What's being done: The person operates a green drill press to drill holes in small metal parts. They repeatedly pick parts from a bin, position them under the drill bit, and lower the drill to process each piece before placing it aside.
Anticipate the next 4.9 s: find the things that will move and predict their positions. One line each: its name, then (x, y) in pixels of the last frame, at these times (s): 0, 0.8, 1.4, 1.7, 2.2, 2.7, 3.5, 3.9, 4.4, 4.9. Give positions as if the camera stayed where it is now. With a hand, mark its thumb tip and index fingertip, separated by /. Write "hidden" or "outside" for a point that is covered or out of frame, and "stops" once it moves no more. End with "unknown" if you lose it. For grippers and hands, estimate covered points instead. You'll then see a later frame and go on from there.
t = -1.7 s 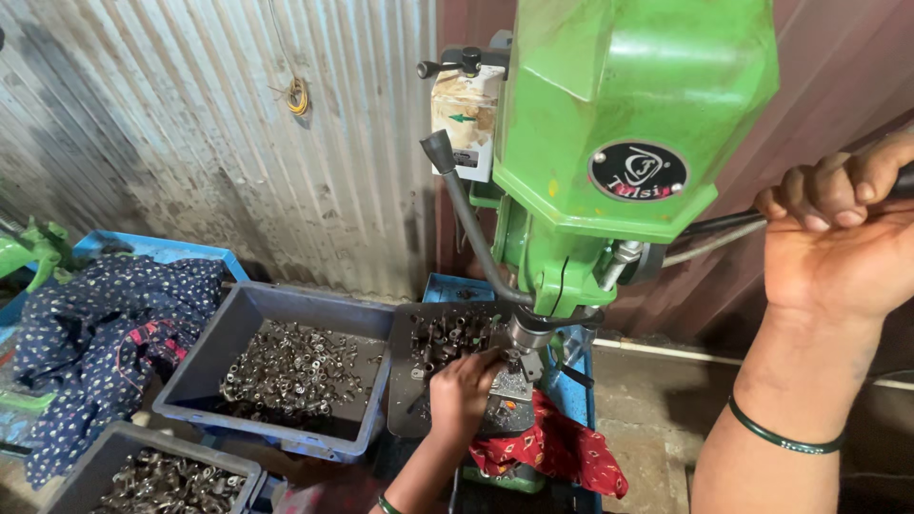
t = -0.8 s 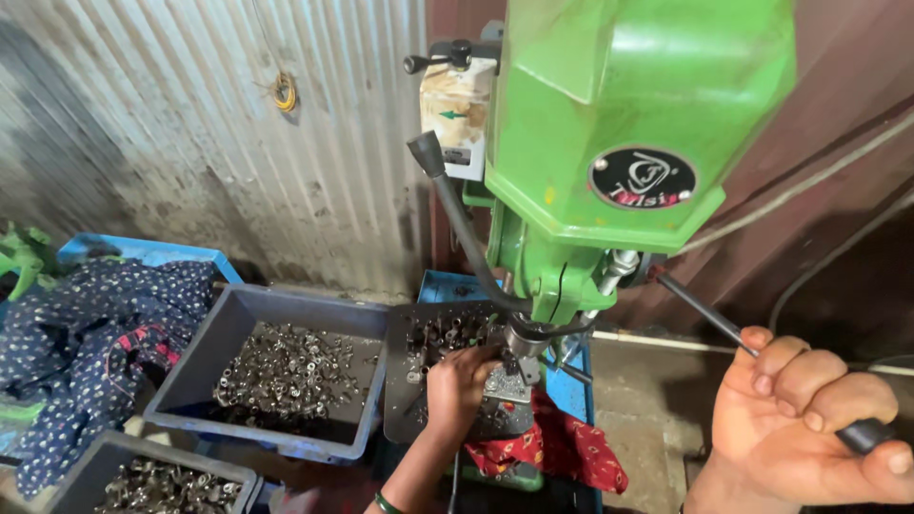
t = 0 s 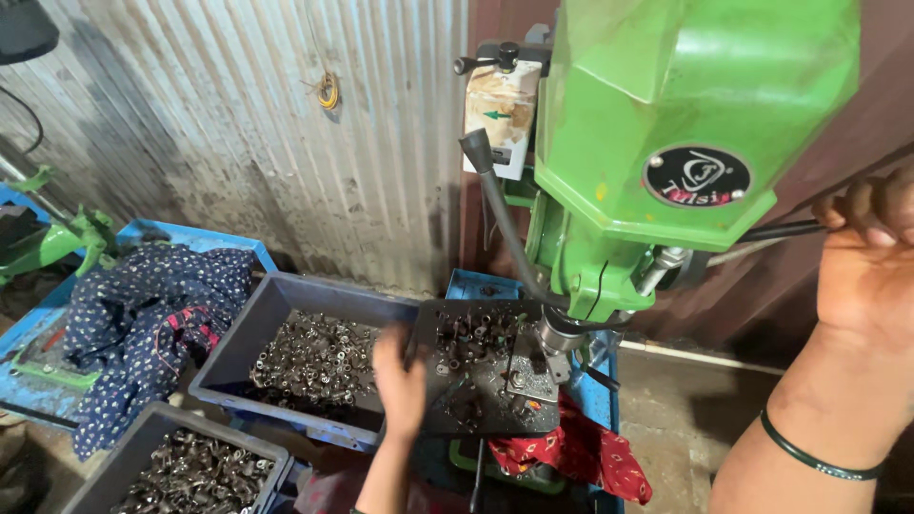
black drill press feed lever: (803, 228) (785, 230) (763, 346) (775, 345) (797, 219) (795, 236) (773, 333) (777, 334) (803, 269) (804, 220)
small metal part: hidden (518, 348) (525, 351) (522, 347) (528, 348) (529, 351) (533, 355) (537, 354) (539, 354) (429, 332)
left hand: (425, 335)/(406, 312) (530, 353)/(521, 335) (521, 358)/(517, 339) (489, 343)/(458, 308) (527, 341)/(528, 352) (525, 355)/(520, 340) (526, 355)/(524, 344) (529, 358)/(527, 348) (536, 354)/(534, 342) (443, 333)/(439, 317)
right hand: outside/(912, 247) outside/(909, 260) outside/(827, 438) outside/(848, 436) outside outside outside/(866, 436) outside/(873, 431) outside outside/(911, 239)

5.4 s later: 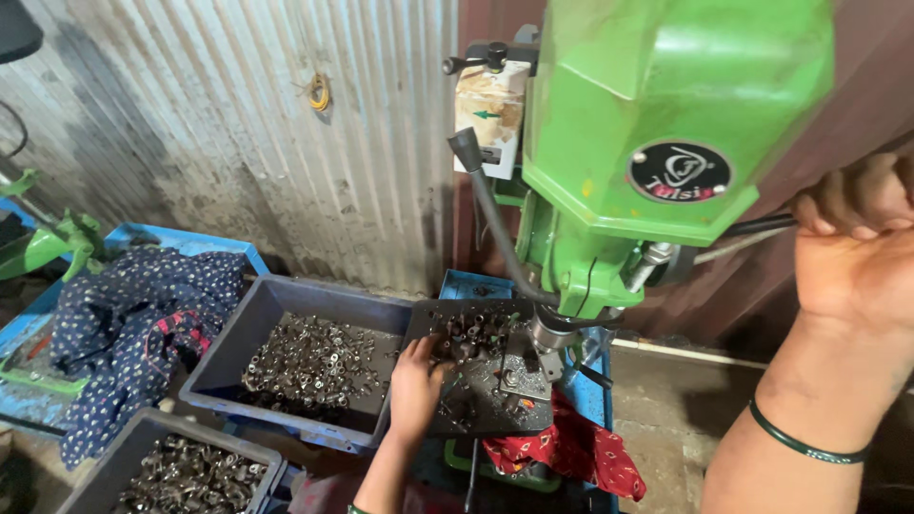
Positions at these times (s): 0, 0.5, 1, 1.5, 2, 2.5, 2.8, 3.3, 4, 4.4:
black drill press feed lever: (785, 221) (782, 222) (779, 221) (777, 229) (774, 263) (752, 328) (758, 331) (784, 178) (763, 336) (784, 213)
small metal part: (441, 358) (521, 352) stops
left hand: (455, 358)/(447, 329) (522, 351)/(518, 337) (520, 362)/(514, 349) (519, 364)/(511, 351) (520, 352)/(518, 343) stops
right hand: outside/(911, 232) outside/(913, 233) outside/(906, 235) outside/(901, 247) outside/(887, 316) outside/(833, 420) outside/(841, 423) outside/(888, 137) outside/(847, 427) outside/(905, 211)

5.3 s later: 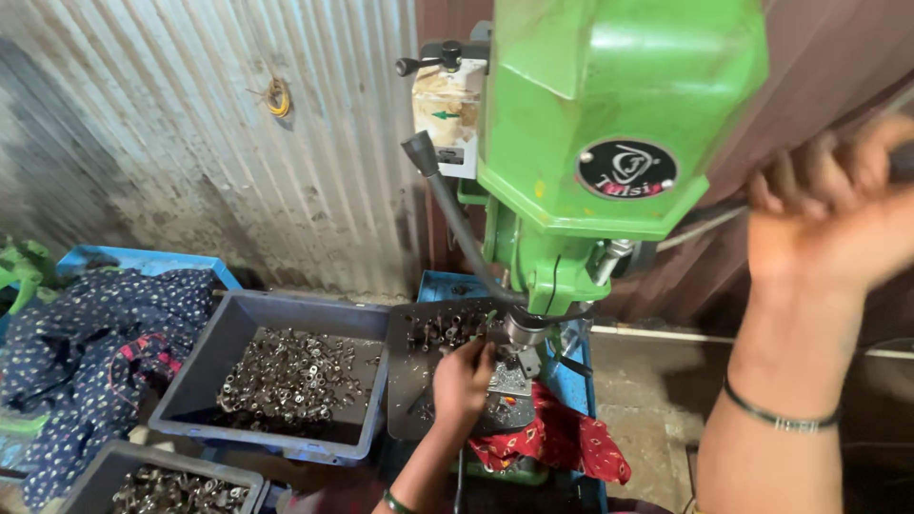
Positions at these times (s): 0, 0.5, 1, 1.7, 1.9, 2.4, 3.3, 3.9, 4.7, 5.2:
black drill press feed lever: (740, 204) (742, 184) (721, 320) (731, 169) (736, 230) (745, 236) (746, 200) (742, 200) (737, 200) (722, 317)
small metal part: hidden hidden hidden hidden hidden hidden (463, 369) (498, 359) stops
left hand: (492, 346)/(488, 349) (499, 366)/(488, 353) (498, 358)/(485, 342) (494, 358)/(482, 330) (496, 360)/(482, 331) (495, 360)/(478, 340) (478, 370)/(461, 345) (501, 365)/(489, 349) stops
right hand: outside/(858, 209) outside/(851, 170) (889, 425)/(804, 404) outside/(835, 154) (909, 228)/(845, 267) (872, 218)/(844, 277) (859, 150)/(853, 211) (872, 148)/(851, 206) (891, 137)/(847, 197) (910, 423)/(806, 394)

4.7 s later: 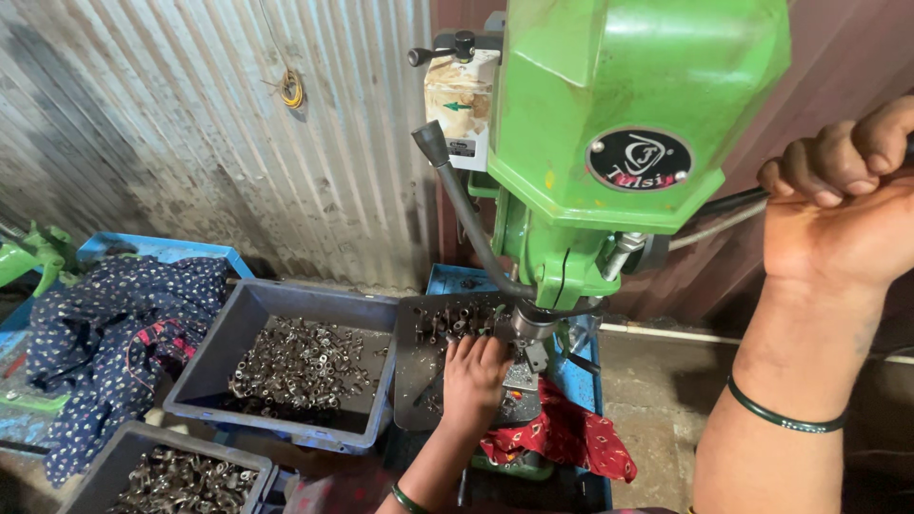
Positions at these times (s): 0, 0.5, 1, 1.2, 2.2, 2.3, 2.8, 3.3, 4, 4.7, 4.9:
black drill press feed lever: (754, 197) (735, 316) (744, 310) (766, 229) (756, 216) (751, 255) (735, 318) (766, 199) (764, 203) stops
small metal part: (511, 351) (512, 351) (486, 357) (478, 354) (510, 347) (512, 345) (478, 334) (414, 331) hidden hidden hidden
small metal part: hidden hidden hidden hidden hidden hidden hidden hidden (451, 383) (507, 345) (513, 346)
left hand: (511, 359)/(499, 353) (509, 358)/(497, 349) (476, 369)/(487, 339) (480, 356)/(480, 332) (503, 358)/(498, 343) (502, 354)/(497, 336) (482, 344)/(469, 315) (435, 335)/(431, 316) (442, 390)/(456, 380) (516, 348)/(503, 329) (523, 350)/(511, 333)
right hand: outside/(870, 195) outside/(820, 397) outside/(843, 387) outside/(888, 253) outside/(872, 238) outside/(864, 307) outside/(813, 403) outside/(893, 208) (908, 151)/(883, 227) (901, 148)/(880, 214) (907, 154)/(880, 221)

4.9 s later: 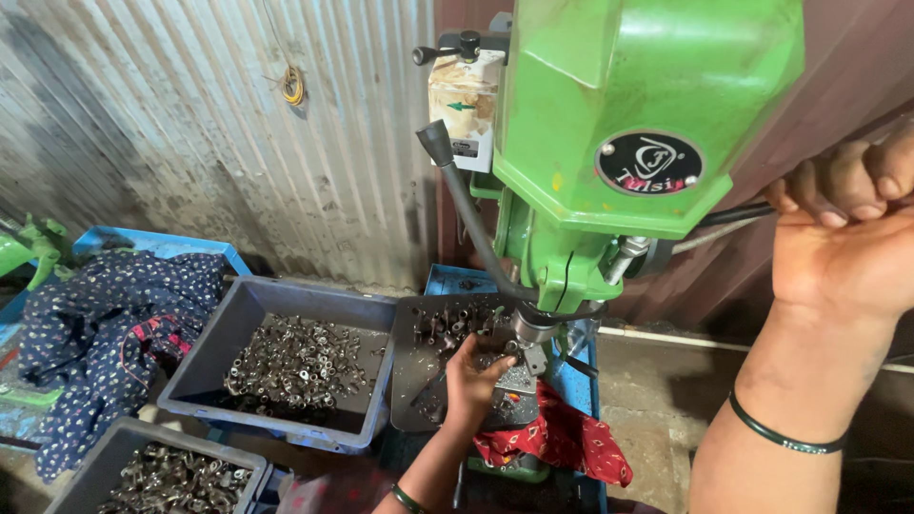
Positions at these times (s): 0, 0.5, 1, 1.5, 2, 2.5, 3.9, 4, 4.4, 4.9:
black drill press feed lever: (760, 210) (737, 320) (763, 245) (757, 219) (749, 273) (735, 323) (756, 211) (751, 212) (751, 217) (746, 260)
left hand: (521, 353)/(510, 335) (510, 361)/(495, 344) (502, 343)/(494, 342) (497, 358)/(489, 347) (506, 353)/(497, 337) (495, 352)/(481, 324) (507, 356)/(499, 329) (506, 354)/(495, 328) (506, 359)/(492, 345) (514, 354)/(496, 339)
right hand: (910, 164)/(882, 230) (913, 446)/(814, 409) outside/(881, 283) outside/(871, 250) outside/(855, 336) outside/(803, 407) outside/(877, 227) outside/(873, 232) outside/(867, 244) outside/(845, 335)

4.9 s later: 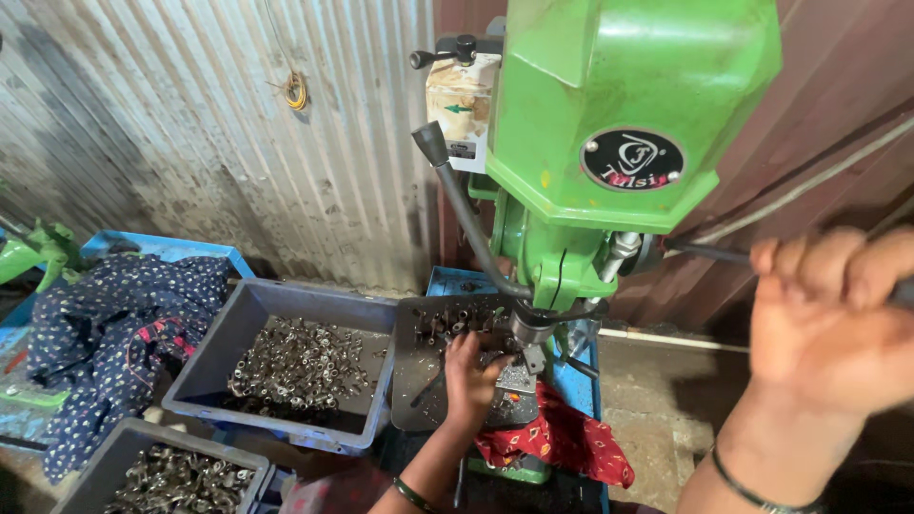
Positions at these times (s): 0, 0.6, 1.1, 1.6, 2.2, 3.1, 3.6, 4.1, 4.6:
black drill press feed lever: (743, 258) (736, 315) (755, 201) (756, 206) (753, 247) (767, 231) (758, 211) (756, 213) (749, 212)
small metal part: (513, 348) (511, 350) (503, 337) (504, 354) (511, 345) (484, 342) hidden hidden hidden
small metal part: hidden hidden hidden hidden hidden hidden hidden (494, 404) (486, 367)
left hand: (514, 354)/(497, 339) (506, 362)/(499, 347) (500, 338)/(491, 343) (495, 361)/(487, 347) (499, 352)/(495, 332) (489, 348)/(480, 330) (500, 414)/(497, 394) (500, 421)/(497, 390) (504, 374)/(486, 351)
right hand: outside/(841, 332) (906, 431)/(808, 401) outside/(876, 198) (905, 166)/(867, 227) outside/(866, 296) outside/(871, 279) (905, 161)/(877, 228) (909, 164)/(875, 231) outside/(860, 232)

